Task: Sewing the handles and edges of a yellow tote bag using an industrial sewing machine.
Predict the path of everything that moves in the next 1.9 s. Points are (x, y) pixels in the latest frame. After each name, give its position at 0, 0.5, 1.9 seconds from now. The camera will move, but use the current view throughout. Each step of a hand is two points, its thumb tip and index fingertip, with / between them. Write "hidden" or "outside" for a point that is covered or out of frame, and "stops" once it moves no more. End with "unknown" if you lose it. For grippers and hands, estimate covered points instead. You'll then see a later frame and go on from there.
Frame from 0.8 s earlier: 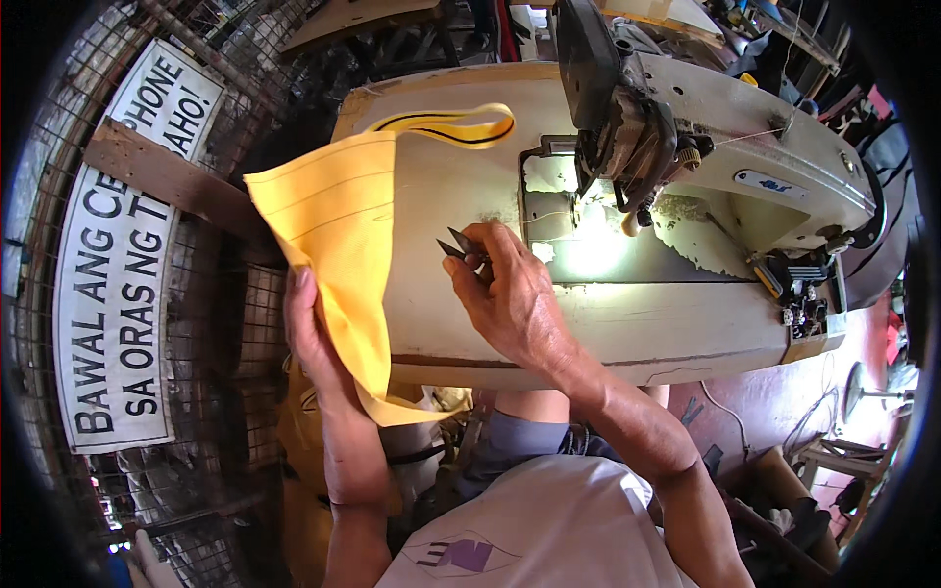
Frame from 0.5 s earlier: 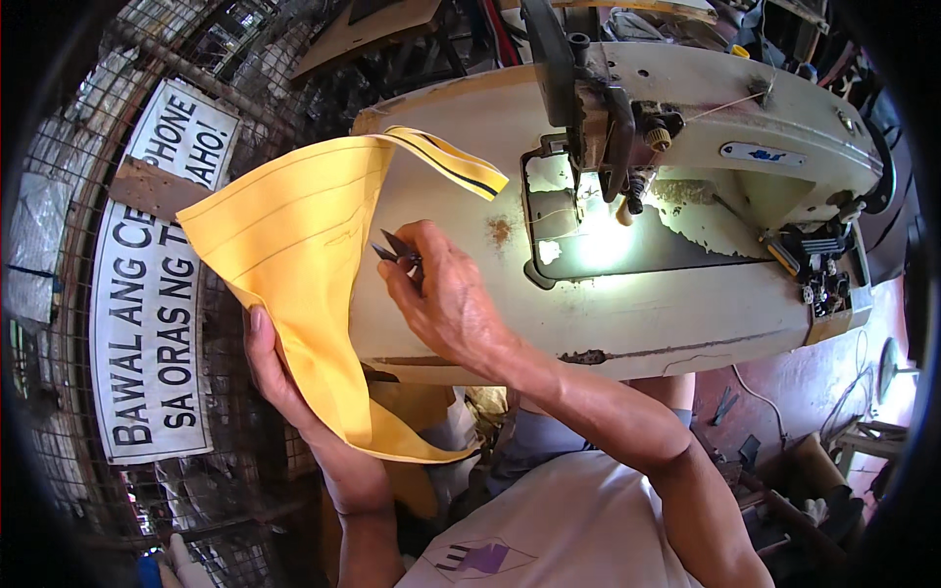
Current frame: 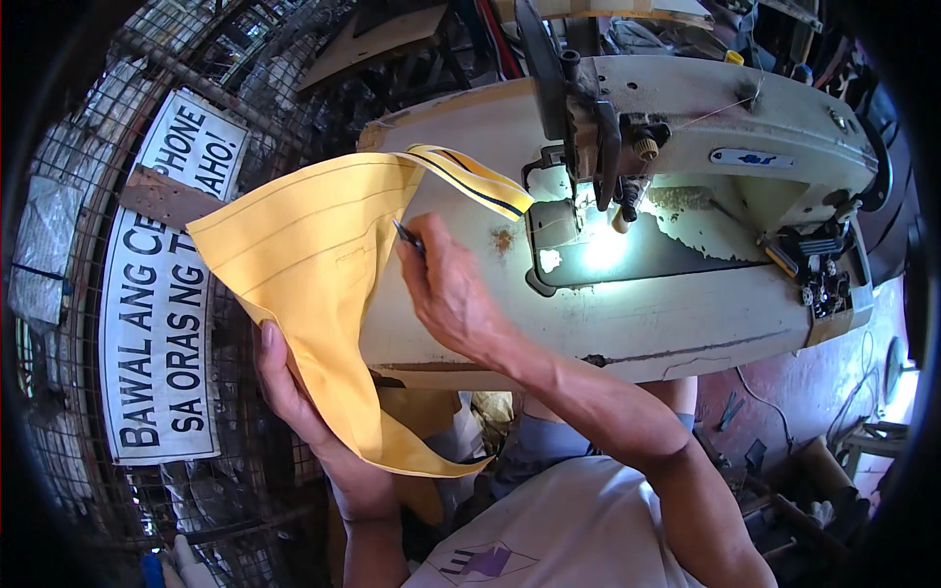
yellow tote bag: (321, 291) (463, 272) (449, 313)
black thread snips: (412, 240) (729, 279) (709, 304)
left hand: (279, 334)/(272, 292) (496, 180)/(469, 160) (346, 278)/(336, 285)
right hand: (407, 256)/(419, 243) (722, 271)/(733, 251) (580, 346)/(571, 315)

